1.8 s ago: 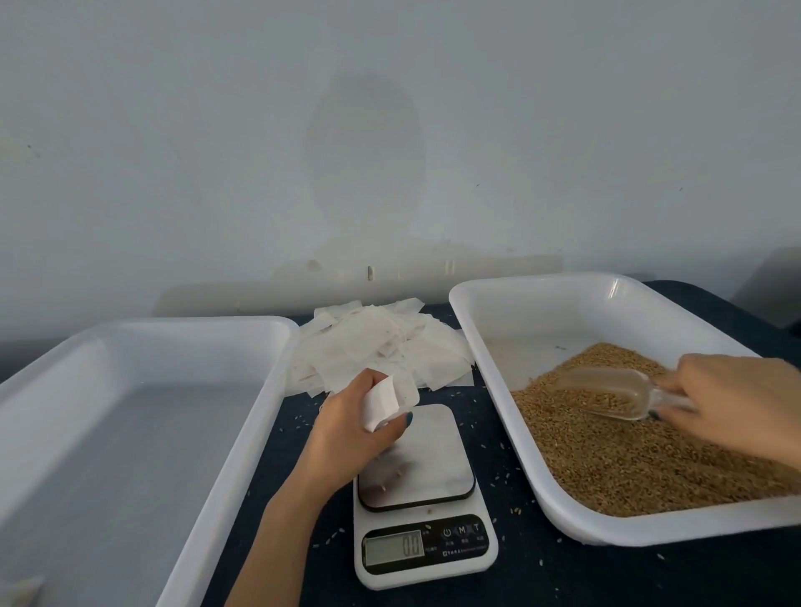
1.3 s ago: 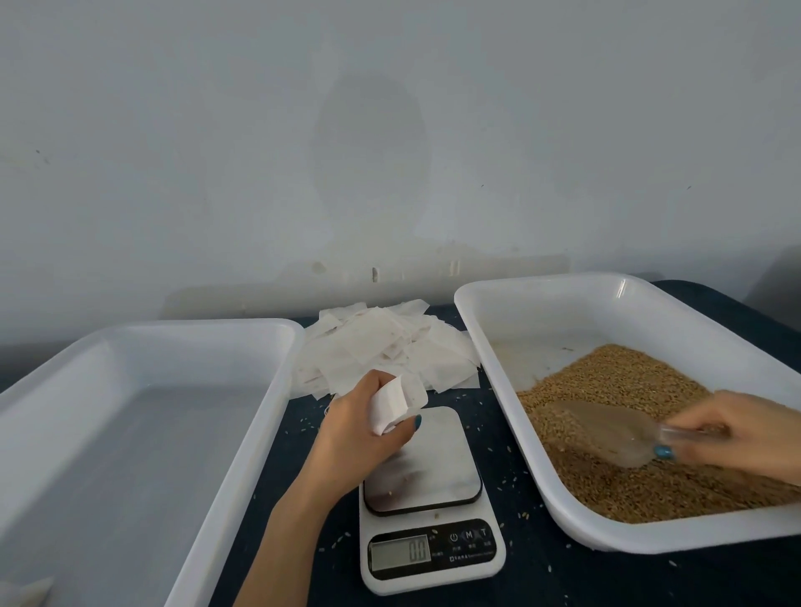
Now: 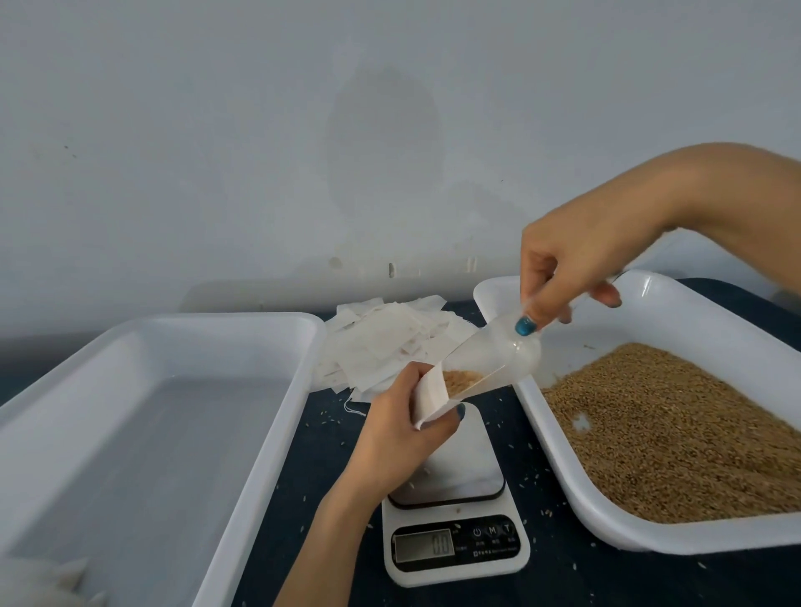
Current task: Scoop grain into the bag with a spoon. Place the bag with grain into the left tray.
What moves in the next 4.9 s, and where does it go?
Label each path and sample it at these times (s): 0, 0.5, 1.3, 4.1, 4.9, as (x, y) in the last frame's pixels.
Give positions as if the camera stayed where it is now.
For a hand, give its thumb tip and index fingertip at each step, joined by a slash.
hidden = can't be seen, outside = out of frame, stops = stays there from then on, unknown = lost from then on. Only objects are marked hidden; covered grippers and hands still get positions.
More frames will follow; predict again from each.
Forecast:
clear plastic scoop: (496, 357) (507, 367) (624, 414) stops
small white filter bag: (432, 398) (424, 394) (426, 425) (65, 599) (65, 599)
left hand: (462, 408)/(446, 376) (454, 395)/(450, 385) (432, 377)/(442, 372) unknown
right hand: (517, 329)/(552, 332) (569, 352)/(563, 371) (485, 411)/(464, 381) unknown

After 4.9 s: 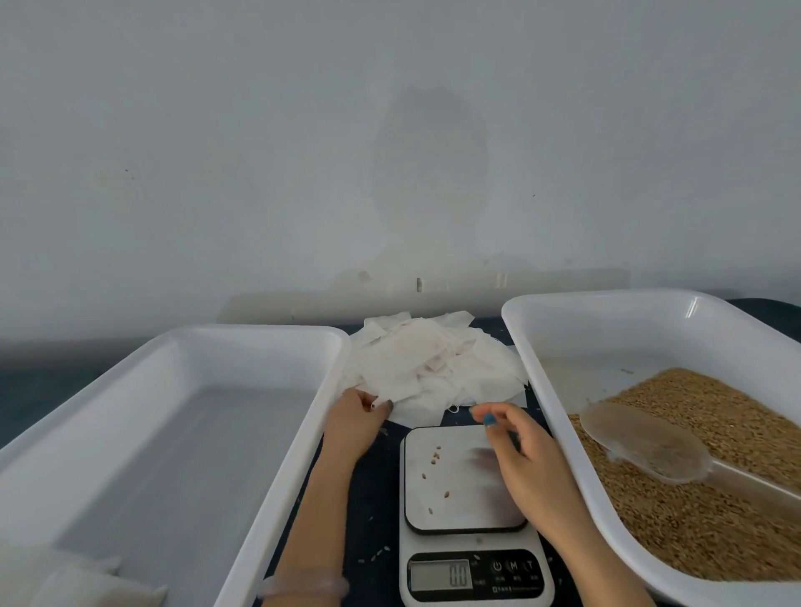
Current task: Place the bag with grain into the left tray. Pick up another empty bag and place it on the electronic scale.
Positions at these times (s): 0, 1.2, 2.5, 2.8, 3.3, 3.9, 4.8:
small white filter bag: hidden (460, 447) (457, 397) (454, 406) (448, 410) (423, 417) (413, 420)
left hand: (385, 397)/(374, 407) (479, 461)/(475, 399) (449, 426)/(438, 399) (427, 419)/(423, 406) (422, 421)/(421, 411) (409, 405)/(407, 395) (431, 438)/(418, 418)
right hand: (488, 420)/(471, 410) (451, 435)/(462, 449) (456, 425)/(448, 401) (452, 429)/(442, 416) (450, 437)/(469, 469) (426, 451)/(435, 415) (549, 423)/(531, 382)

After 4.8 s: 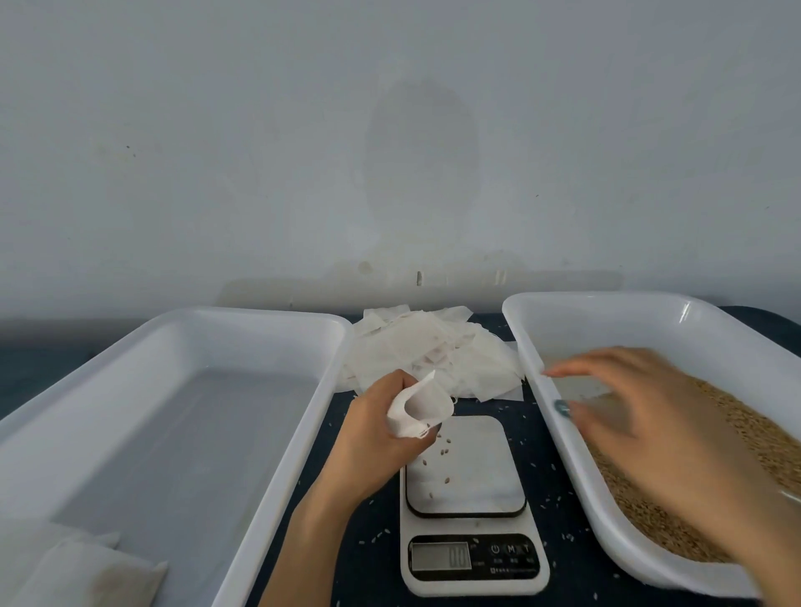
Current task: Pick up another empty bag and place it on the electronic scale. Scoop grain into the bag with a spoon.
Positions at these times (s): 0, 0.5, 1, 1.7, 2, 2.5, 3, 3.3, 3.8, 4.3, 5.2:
clear plastic scoop: (655, 440) (655, 440) (714, 499) (697, 473) (683, 507) (641, 469) (592, 424) (557, 393) (522, 365) (539, 370) (676, 451)
small white filter bag: (419, 407) (420, 408) (417, 410) (421, 416) (423, 417) (433, 419) (443, 421) (450, 422) (453, 420) (449, 412) (427, 416)
left hand: (437, 424)/(424, 405) (438, 425)/(422, 406) (440, 427)/(426, 406) (447, 433)/(436, 406) (450, 435)/(438, 406) unknown
right hand: (556, 411)/(540, 372) (686, 464)/(701, 446) (766, 492)/(758, 484) (741, 493)/(724, 481) (733, 524)/(698, 501) unknown

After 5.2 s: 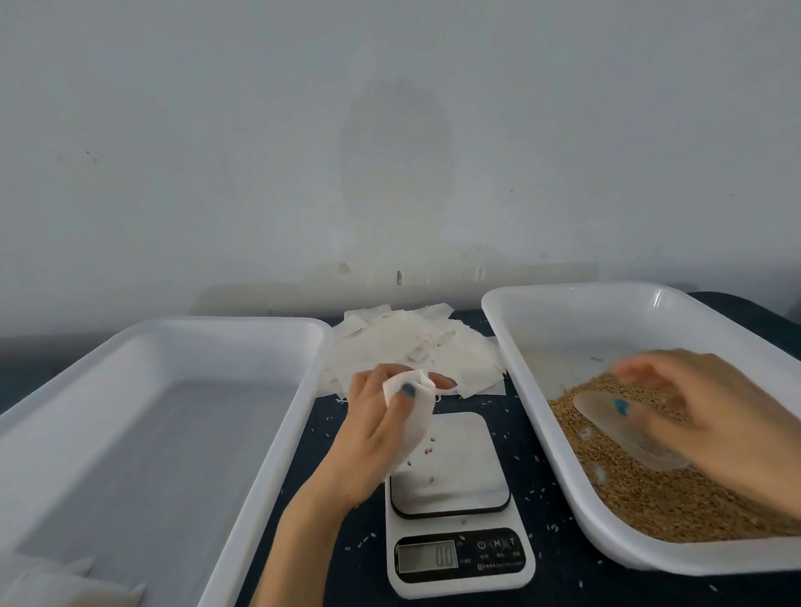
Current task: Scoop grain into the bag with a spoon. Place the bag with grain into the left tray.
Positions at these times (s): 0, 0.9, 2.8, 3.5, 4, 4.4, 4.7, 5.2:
small white filter bag: (411, 415) (432, 438) (81, 584) stops
small white filter bag: hidden hidden hidden (371, 381) (451, 381) (450, 395) (447, 420) (435, 411)
left hand: (413, 380)/(450, 377) (407, 402)/(409, 389) unknown
right hand: (619, 422)/(602, 377) (483, 424)/(466, 413) unknown

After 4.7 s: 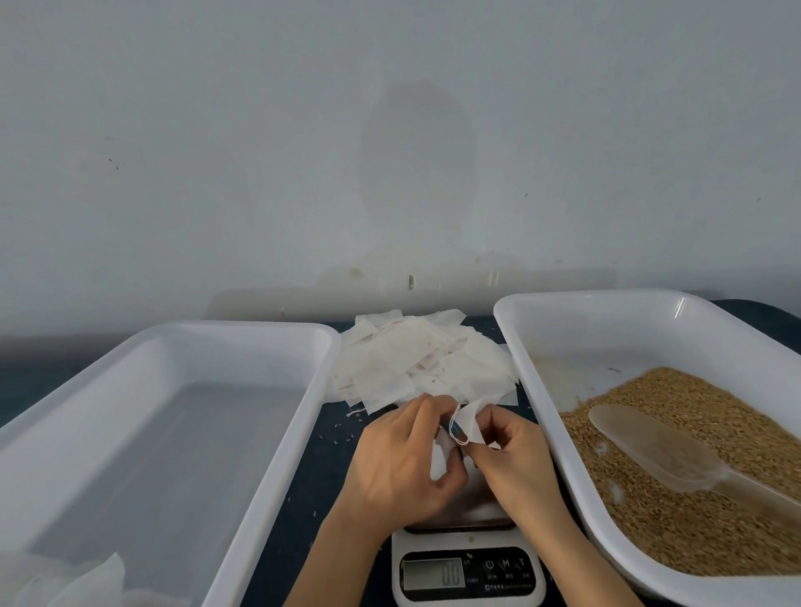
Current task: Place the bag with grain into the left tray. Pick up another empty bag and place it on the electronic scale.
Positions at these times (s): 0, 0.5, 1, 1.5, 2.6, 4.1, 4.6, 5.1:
clear plastic scoop: (673, 454) (673, 454) (673, 454) (673, 454) (673, 454) (734, 469) (695, 442) (645, 408)
small white filter bag: (456, 432) (444, 422) (438, 433) (430, 430) (429, 430) (412, 430) (416, 426) (457, 423)
left hand: (459, 447)/(453, 410) (430, 418)/(435, 392) (454, 446)/(439, 391) (420, 449)/(425, 404) (437, 437)/(430, 414) (420, 434)/(407, 413) (426, 430)/(413, 419) (478, 438)/(463, 413)
right hand: (449, 437)/(466, 452) (456, 427)/(458, 406) (449, 423)/(443, 417) (427, 437)/(440, 433) (442, 432)/(441, 418) (748, 475)/(725, 457) unknown

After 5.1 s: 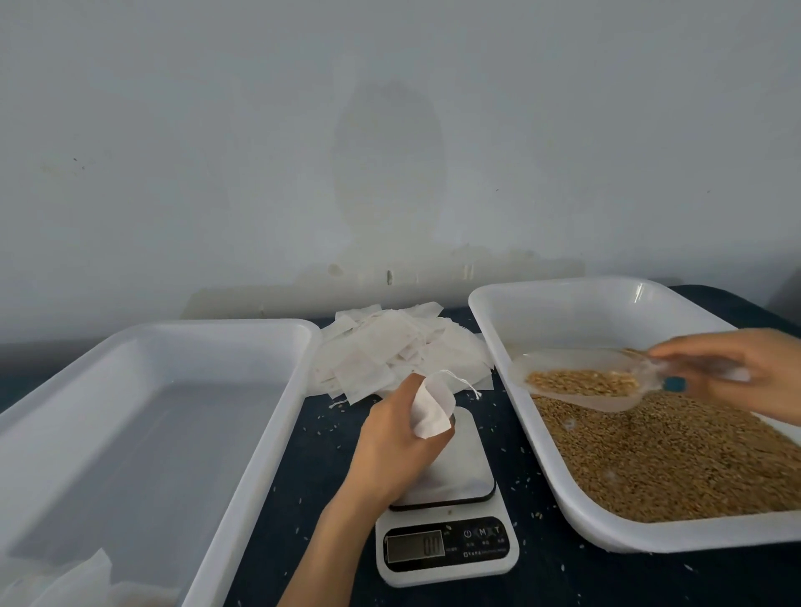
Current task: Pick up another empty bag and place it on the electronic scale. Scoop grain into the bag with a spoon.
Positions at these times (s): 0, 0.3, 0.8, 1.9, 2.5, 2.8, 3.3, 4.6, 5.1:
clear plastic scoop: (598, 379) (511, 377) (505, 364) (502, 367) (616, 426) (616, 428) (617, 431) (617, 431) hidden
small white filter bag: (433, 405) (435, 414) (432, 413) (435, 410) (407, 426) (415, 403) (418, 438) (419, 432) (422, 432)
left hand: (453, 418)/(438, 396) (457, 422)/(448, 390) (456, 421)/(441, 393) (462, 420)/(452, 401) (408, 378)/(442, 382) (411, 363)/(421, 392) (414, 400)/(424, 406) (408, 409)/(404, 401) (411, 405)/(413, 381)
right hand: (600, 411)/(582, 366) (581, 367)/(545, 338) (568, 328)/(534, 325) (569, 333)/(520, 319) (674, 459)/(679, 451) (512, 408)/(492, 349) (431, 410)/(431, 382) (445, 411)/(445, 379) (530, 398)/(506, 369)

